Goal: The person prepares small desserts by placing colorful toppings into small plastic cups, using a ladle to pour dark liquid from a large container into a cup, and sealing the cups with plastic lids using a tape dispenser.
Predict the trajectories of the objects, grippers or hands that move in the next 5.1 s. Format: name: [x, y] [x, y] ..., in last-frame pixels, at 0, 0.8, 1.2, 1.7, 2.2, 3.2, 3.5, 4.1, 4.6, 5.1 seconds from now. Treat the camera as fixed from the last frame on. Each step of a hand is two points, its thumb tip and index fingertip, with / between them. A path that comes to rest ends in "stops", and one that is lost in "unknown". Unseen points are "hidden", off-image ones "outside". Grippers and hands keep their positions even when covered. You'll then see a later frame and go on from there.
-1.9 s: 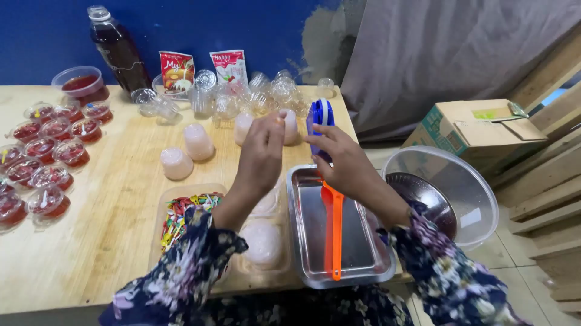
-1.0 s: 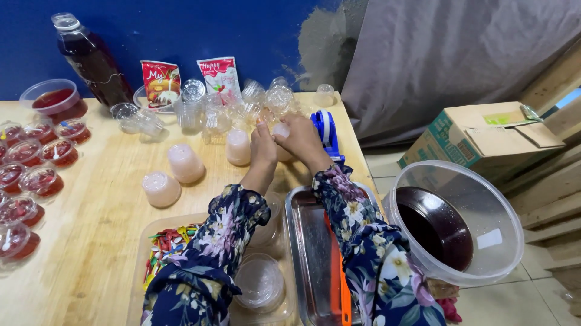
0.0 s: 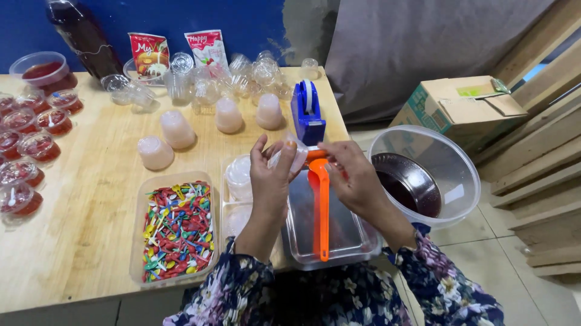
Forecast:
small clear plastic cup: [293, 156] [302, 179] [305, 182] [304, 179] [311, 185] stops
orange plastic ladle: [323, 201] [421, 155] [398, 171] [404, 165] [407, 165] [402, 166] [403, 167] [400, 167] [411, 164] [406, 167]
left hand: [293, 142]/[262, 137] [320, 182]/[272, 154] [323, 185]/[276, 157] [322, 182]/[276, 154] [326, 192]/[286, 160] [326, 193]/[285, 161] [327, 192]/[285, 160] [326, 193]/[284, 160] [326, 192]/[284, 160] [325, 188]/[284, 157]
right hand: [326, 163]/[318, 144] [414, 152]/[413, 147] [387, 174]/[386, 170] [399, 158]/[398, 162] [400, 160]/[394, 164] [400, 159]/[398, 164] [394, 162]/[390, 169] [390, 164]/[390, 167] [410, 154]/[404, 160] [395, 162]/[393, 173]

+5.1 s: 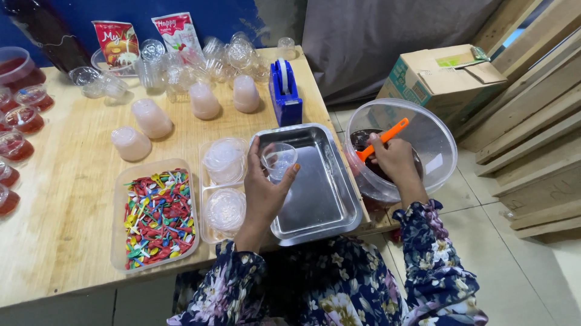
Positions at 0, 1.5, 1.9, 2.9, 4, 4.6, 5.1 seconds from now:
orange plastic ladle: [381, 139] [395, 136] [400, 135] [410, 121] [392, 121] [376, 141] [383, 139]
right hand: [372, 136]/[371, 148] [402, 124]/[389, 135] [411, 122]/[397, 134] [426, 104]/[412, 114] [391, 113]/[389, 113] [371, 137]/[373, 140] [384, 129]/[382, 134]

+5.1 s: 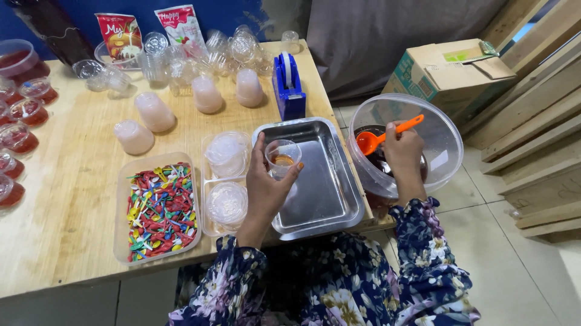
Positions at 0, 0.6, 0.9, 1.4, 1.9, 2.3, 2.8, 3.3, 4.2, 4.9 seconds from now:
orange plastic ladle: [386, 135] [404, 131] [418, 127] [368, 126] [319, 160] [408, 121] [384, 137] [380, 141] [421, 121] [327, 157]
left hand: [300, 164]/[261, 133] [300, 163]/[260, 133] [301, 163]/[263, 132] [303, 163]/[264, 133] [303, 165]/[264, 134] [301, 165]/[263, 134] [303, 164]/[265, 134] [304, 164]/[266, 134] [306, 167]/[269, 133] [309, 168]/[278, 139]
right hand: [387, 125]/[385, 130] [416, 118]/[402, 128] [435, 116]/[420, 122] [376, 109]/[364, 121] [315, 161]/[313, 157] [417, 114]/[413, 111] [385, 128]/[385, 132] [376, 135]/[377, 136] [436, 104]/[424, 114] [321, 154]/[319, 151]

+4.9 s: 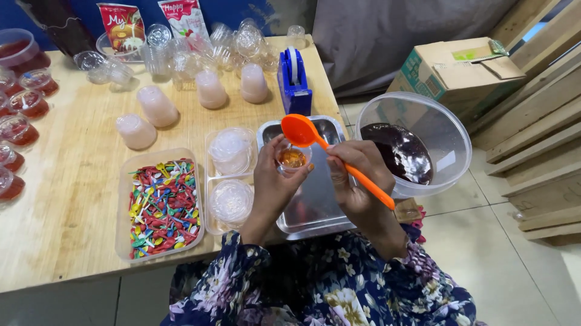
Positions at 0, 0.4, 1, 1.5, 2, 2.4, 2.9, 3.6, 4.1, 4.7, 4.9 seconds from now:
orange plastic ladle: [334, 158] [417, 123] [390, 140] [430, 130] [367, 132] [336, 151] [395, 134] [409, 139] [419, 126] [334, 153] [331, 159]
right hand: [328, 154]/[326, 151] [426, 116]/[418, 118] [386, 134]/[384, 140] [454, 117]/[437, 124] [379, 121]/[365, 127] [337, 151]/[329, 148] [403, 127]/[398, 130] [423, 127]/[410, 136] [441, 111]/[421, 118] [337, 153]/[331, 149] [331, 163]/[325, 156]

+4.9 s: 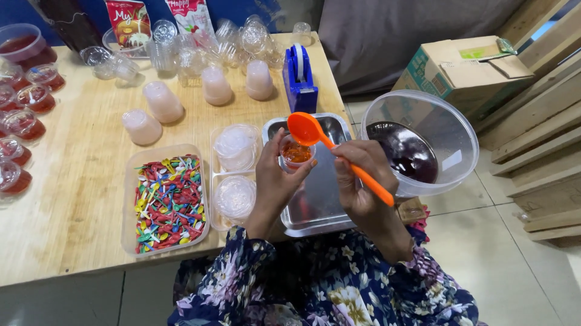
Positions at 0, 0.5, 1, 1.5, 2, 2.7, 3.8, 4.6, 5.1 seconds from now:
small clear plastic cup: [297, 152] [297, 151] [297, 151] [297, 149] [298, 150] [298, 152] [303, 161] [300, 164] [276, 165]
orange plastic ladle: [339, 154] [399, 134] [408, 139] [421, 137] [438, 128] [346, 153] [333, 173] [324, 177] [324, 177]
left hand: [316, 163]/[282, 129] [315, 163]/[283, 129] [314, 162]/[282, 129] [315, 160]/[282, 128] [315, 160]/[282, 126] [317, 163]/[284, 127] [316, 169]/[296, 140] [316, 178]/[297, 141] [238, 196]/[225, 172]
right hand: [338, 158]/[333, 151] [407, 124]/[403, 127] [412, 131]/[402, 137] [440, 128]/[425, 134] [463, 116]/[445, 121] [351, 151]/[343, 146] [340, 193]/[325, 186] [360, 191]/[333, 172] [357, 183]/[345, 159]

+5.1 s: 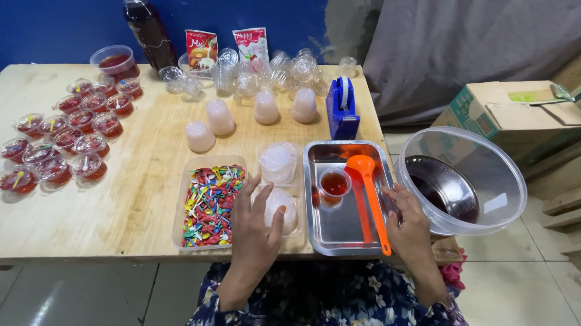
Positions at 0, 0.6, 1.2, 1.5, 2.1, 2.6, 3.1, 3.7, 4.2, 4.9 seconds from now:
clear round plastic lid: [278, 158] [278, 158] [278, 158] [281, 157] [278, 157] [323, 165] [329, 182] stops
left hand: [281, 209]/[273, 186] [268, 210]/[256, 186] [265, 144]/[263, 133] [280, 170]/[274, 137] [280, 171]/[270, 138] [322, 186]/[317, 145] [329, 187]/[328, 167] [325, 184]/[326, 171] [326, 185]/[326, 167] [325, 185]/[325, 166]
right hand: [393, 213]/[383, 188] [382, 210]/[373, 187] [307, 151]/[299, 138] [293, 155]/[288, 144] [293, 155]/[281, 143] [338, 158]/[333, 145] [340, 175]/[338, 170] [339, 182]/[341, 180] [337, 183]/[338, 180] [331, 174]/[335, 174]

